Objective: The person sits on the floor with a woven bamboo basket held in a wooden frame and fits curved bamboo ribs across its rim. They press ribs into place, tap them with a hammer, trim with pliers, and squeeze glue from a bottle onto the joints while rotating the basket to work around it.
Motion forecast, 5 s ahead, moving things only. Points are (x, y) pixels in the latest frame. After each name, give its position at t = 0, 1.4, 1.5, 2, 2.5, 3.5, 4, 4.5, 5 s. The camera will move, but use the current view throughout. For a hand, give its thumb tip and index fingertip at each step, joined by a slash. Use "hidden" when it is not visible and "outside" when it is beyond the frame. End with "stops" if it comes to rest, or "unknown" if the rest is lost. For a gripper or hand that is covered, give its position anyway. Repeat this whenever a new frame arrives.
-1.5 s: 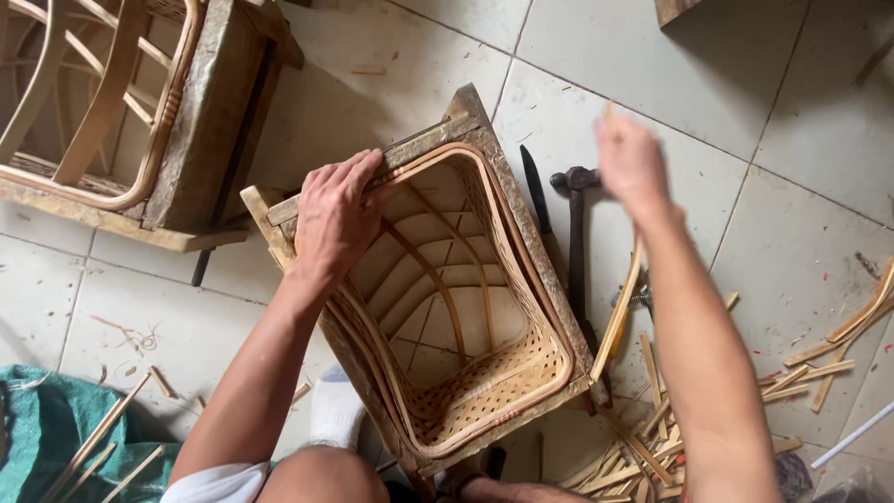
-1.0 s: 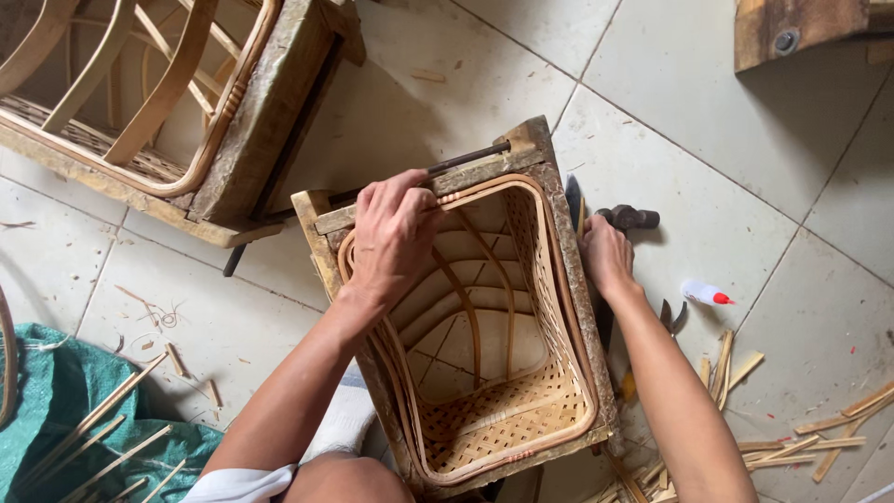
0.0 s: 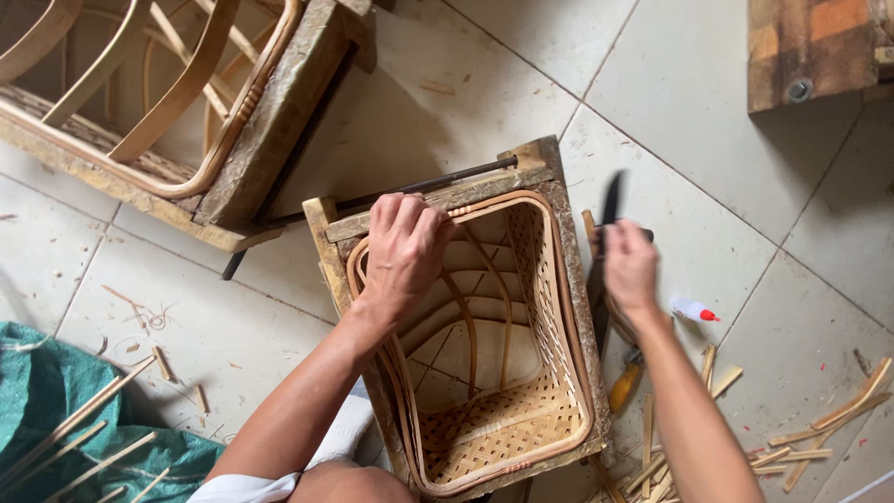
woven basket in wooden frame: (468, 328) (466, 320) (464, 316) (464, 319) (466, 327) (465, 316) (455, 315) stops
knife with wooden handle: (606, 238) (576, 104) (553, 105) (641, 202) (593, 239) hidden hidden hidden hidden
thick curved bamboo rib: (612, 310) (612, 310) (612, 310) (612, 310) (613, 334) (615, 384) (565, 341) (554, 342) (546, 336)
left hand: (451, 222)/(442, 213) (449, 218)/(443, 203) (451, 220)/(443, 195) (453, 221)/(443, 183) (445, 224)/(437, 177) (440, 212)/(435, 186) (432, 212)/(430, 190) (441, 211)/(455, 181) (428, 217)/(479, 189)
right hand: (606, 222)/(595, 222) (525, 172)/(528, 168) (519, 163)/(533, 165) (594, 197)/(564, 183) (588, 209)/(590, 183) (655, 248)/(634, 231) (541, 229)/(528, 208) (508, 237)/(505, 205) (482, 246)/(475, 214)

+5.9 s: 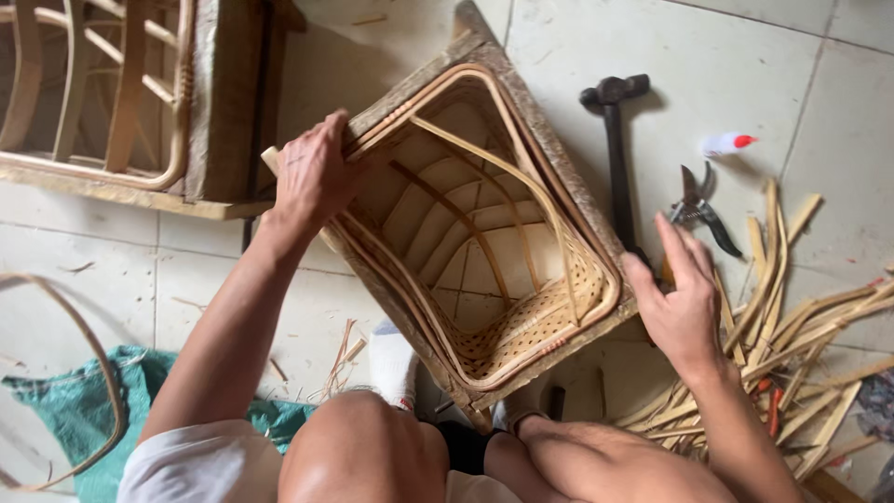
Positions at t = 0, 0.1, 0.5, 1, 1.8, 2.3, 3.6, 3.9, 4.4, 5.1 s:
woven basket in wooden frame: (458, 226) (463, 227) (458, 225) (466, 224) (477, 223) (457, 245) (472, 237) (476, 240) (450, 246) (448, 247)
ball-peen hammer: (615, 147) (615, 147) (615, 147) (615, 147) (615, 147) (615, 147) (428, 137) (454, 144) (777, 311) (709, 337)
thick curved bamboo rib: (522, 176) (522, 176) (520, 185) (523, 182) (471, 181) (471, 181) (471, 181) (471, 181) (495, 196) (479, 193)
left hand: (383, 156)/(348, 137) (426, 169)/(392, 101) (515, 195)/(487, 171) (506, 169)/(469, 165) (372, 165)/(332, 167) (321, 260)/(304, 264) (357, 219)/(333, 215) (356, 225)/(328, 199) (545, 210)/(534, 114) (467, 185)/(483, 113)
right hand: (620, 260)/(653, 213) (609, 274)/(648, 220) (574, 238)/(594, 193) (563, 230)/(590, 180) (668, 276)/(669, 253) (673, 157)/(674, 141) (423, 148)/(418, 120) (441, 133)/(441, 119) (774, 295)/(763, 268) (706, 333)/(693, 322)

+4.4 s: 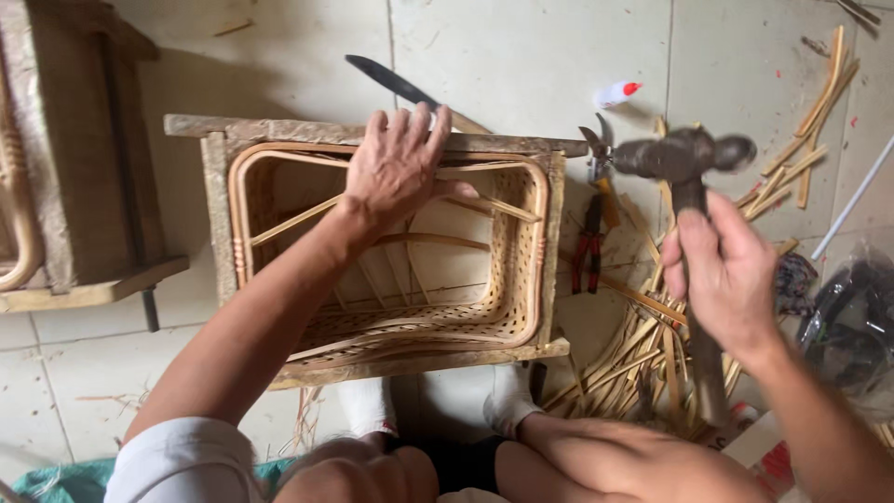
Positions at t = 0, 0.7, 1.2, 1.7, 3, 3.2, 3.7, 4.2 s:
woven basket in wooden frame: (388, 249) (386, 250) (385, 247) (381, 250) (366, 248) stops
ball-peen hammer: (693, 231) (639, 271) (620, 278) (586, 212) (588, 299) (598, 310) (599, 366) (597, 360)
thick curved bamboo rib: (419, 189) (404, 189) (405, 183) (423, 188) (428, 190) (426, 189) (401, 186) (401, 186)
left hand: (472, 190)/(436, 98) (389, 184)/(386, 107) (370, 153)/(387, 108) (421, 189)/(371, 123) (477, 174)/(424, 122) (477, 172)/(427, 116) (479, 319)/(481, 304) (530, 303)/(509, 300)
right hand: (685, 218)/(671, 197) (638, 265)/(625, 259) (616, 269)/(604, 271) (570, 196)/(567, 169) (578, 303)/(576, 280) (581, 322)/(583, 293) (590, 374)/(590, 359) (587, 370)/(595, 355)

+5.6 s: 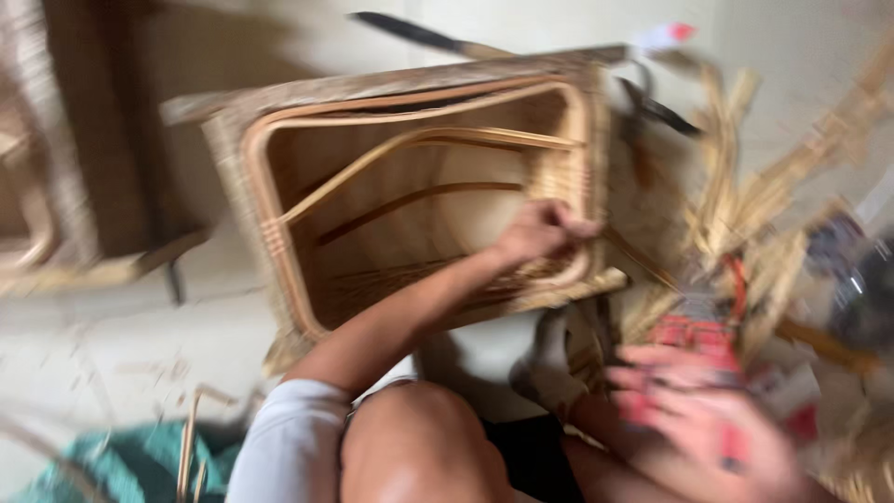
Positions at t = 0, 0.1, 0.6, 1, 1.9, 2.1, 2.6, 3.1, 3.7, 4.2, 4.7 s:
woven basket in wooden frame: (419, 210) (407, 214) (389, 200) (391, 197) (430, 190) (430, 190) (433, 165) (451, 160) (404, 208) (337, 209) (358, 219)
red-handled pliers: (687, 349) (604, 361) (549, 334) (559, 325) (551, 355) (448, 296) (364, 299) (381, 297) (717, 232) (603, 236) (615, 222)
left hand: (605, 226)/(576, 230) (596, 232)/(566, 230) (576, 251)/(552, 251) (577, 257)/(550, 257) (339, 268)/(342, 262) (359, 383)/(357, 399) (361, 316)/(376, 322) (357, 318)/(374, 330) (212, 356)/(220, 357) (250, 299)/(227, 280) (261, 289)/(248, 307)
right hand: (687, 378)/(643, 343) (602, 398)/(561, 359) (534, 358)/(511, 320) (540, 355)/(526, 321) (582, 411)/(549, 357) (523, 327)/(474, 291) (429, 306)/(409, 284) (445, 307)/(414, 282) (696, 259)/(690, 250) (587, 254)/(611, 242) (680, 95)/(692, 85)

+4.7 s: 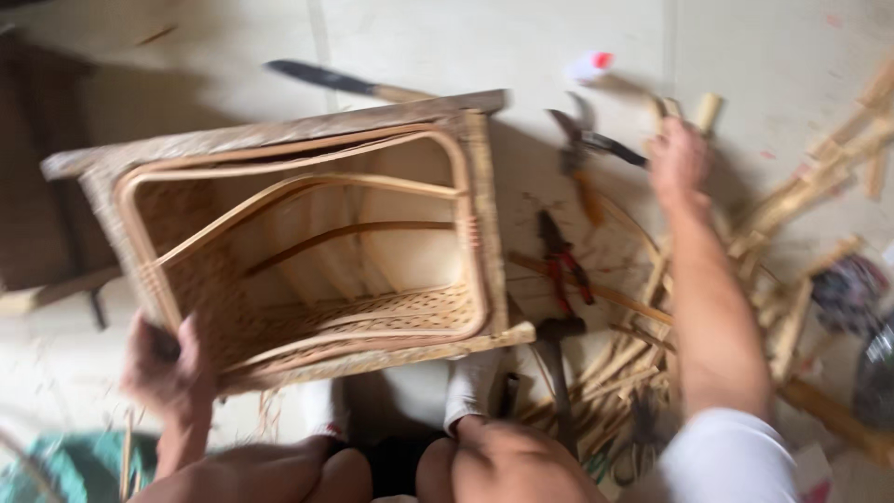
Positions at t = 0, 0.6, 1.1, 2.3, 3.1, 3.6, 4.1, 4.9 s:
woven basket in wooden frame: (307, 249) (353, 219) (351, 216) (356, 214) (290, 243) (309, 246) (298, 238) (297, 235)
thin curved bamboo rib: (668, 154) (282, 186) (303, 200) (302, 222) (314, 221) stops
long flat bamboo strip: hidden hidden hidden hidden hidden hidden (677, 339) (750, 303)
left hand: (193, 316)/(181, 333) (207, 285)/(157, 270) (199, 289)/(156, 268) (196, 292)/(148, 263) (171, 317)/(181, 325) (187, 335)/(145, 312) (170, 343)/(175, 340) (172, 331)/(164, 315)
right hand: (646, 124)/(658, 114) (139, 190)/(44, 156) (173, 242)/(128, 221) (207, 266)/(206, 240) (677, 135)/(701, 112) outside/(684, 13) (656, 323)/(666, 318) (746, 298)/(764, 293)

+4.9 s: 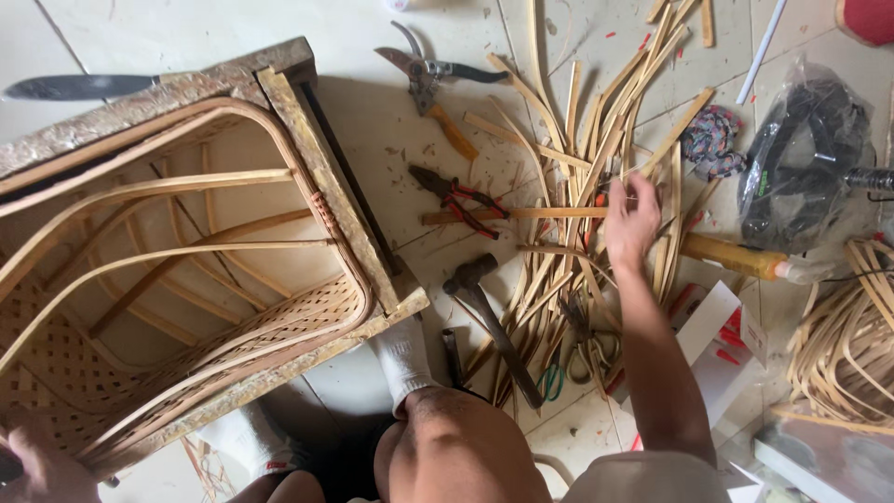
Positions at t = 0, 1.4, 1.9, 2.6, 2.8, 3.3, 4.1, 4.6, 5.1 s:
woven basket in wooden frame: (161, 265) hidden (168, 266) (164, 217) (146, 232) (136, 236) (175, 208) (213, 191) (217, 188)
ball-peen hammer: (492, 321) (492, 321) (492, 321) (492, 321) (492, 321) (481, 287) (393, 262) (279, 286) (303, 290)
long flat bamboo strip: (624, 175) (493, 178) (493, 178) (493, 178) (493, 178) (493, 178) hidden hidden hidden
short bamboo strip: (566, 256) (569, 260) (706, 226) (452, 20) (477, 68) (523, 155) hidden hidden hidden
right hand: (616, 170)/(630, 161) (593, 249)/(598, 246) (672, 206)/(686, 206) (412, 40)/outside (474, 127)/(473, 105) (475, 305)/(496, 274) (441, 254)/(436, 221) (319, 270)/(329, 220) (333, 266)/(326, 219)

